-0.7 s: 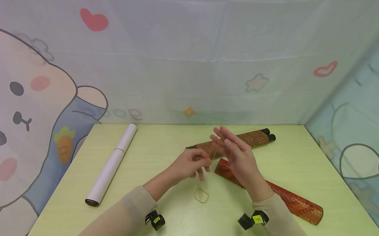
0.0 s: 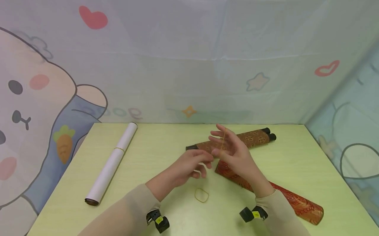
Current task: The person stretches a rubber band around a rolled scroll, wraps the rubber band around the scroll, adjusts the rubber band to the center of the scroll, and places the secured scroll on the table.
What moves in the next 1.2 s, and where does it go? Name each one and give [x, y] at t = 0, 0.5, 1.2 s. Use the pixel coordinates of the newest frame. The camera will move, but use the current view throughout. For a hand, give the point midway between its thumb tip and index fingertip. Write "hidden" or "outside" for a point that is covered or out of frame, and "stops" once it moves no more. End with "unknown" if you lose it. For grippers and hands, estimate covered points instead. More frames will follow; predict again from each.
yellow rubber band: [223, 141] [230, 142] [236, 144]
left hand: [210, 157] [209, 148] [217, 138]
right hand: [212, 135] [218, 138] [223, 142]

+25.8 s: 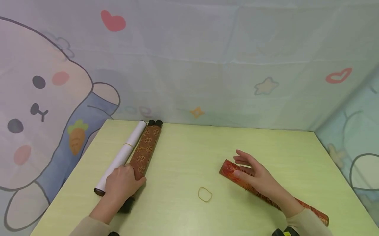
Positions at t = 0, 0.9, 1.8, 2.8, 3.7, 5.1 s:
brown patterned scroll with black ends: [141, 159] [144, 151] [138, 161] stops
yellow rubber band: [205, 194] [205, 194] [205, 194] [204, 194] [210, 174] [207, 157]
left hand: [139, 174] [155, 155] [180, 155] [186, 157] [193, 159] [199, 157]
right hand: [231, 158] [223, 160] [205, 189] [207, 193] [211, 169] [209, 152]

